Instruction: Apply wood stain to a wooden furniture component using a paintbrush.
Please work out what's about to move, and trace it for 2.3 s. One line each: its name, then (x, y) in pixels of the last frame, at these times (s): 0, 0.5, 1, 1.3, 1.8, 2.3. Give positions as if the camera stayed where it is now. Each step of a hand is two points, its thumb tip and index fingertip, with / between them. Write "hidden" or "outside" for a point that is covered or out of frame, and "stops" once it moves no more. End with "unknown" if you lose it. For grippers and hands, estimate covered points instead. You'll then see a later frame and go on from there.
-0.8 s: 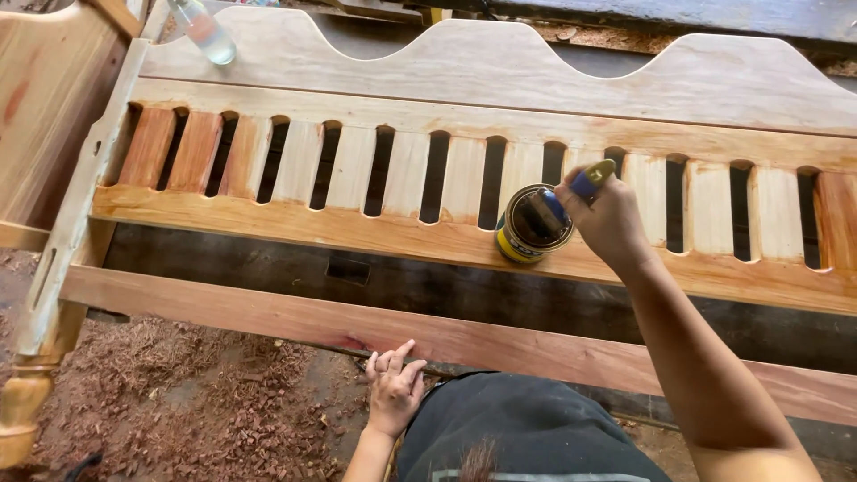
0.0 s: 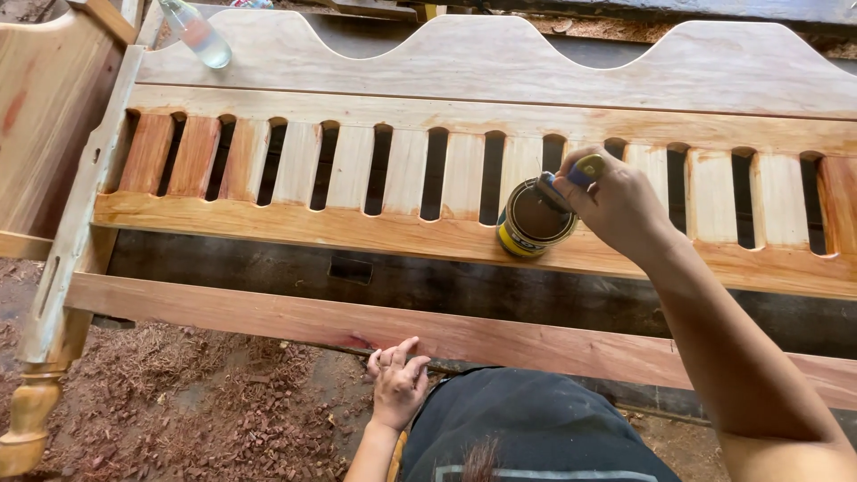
paintbrush with blue and yellow handle: (568, 182) (575, 182) (574, 177) (563, 167) (696, 205) outside
left hand: (424, 371)/(426, 361) (428, 369)/(429, 359) (428, 367)/(430, 355) (428, 365)/(428, 353) (425, 361)/(425, 352) (462, 364)/(455, 359)
right hand: (558, 183)/(567, 173) (564, 184)/(573, 175) (559, 182)/(571, 172) (552, 178)/(571, 165) (733, 183)/(733, 183) outside

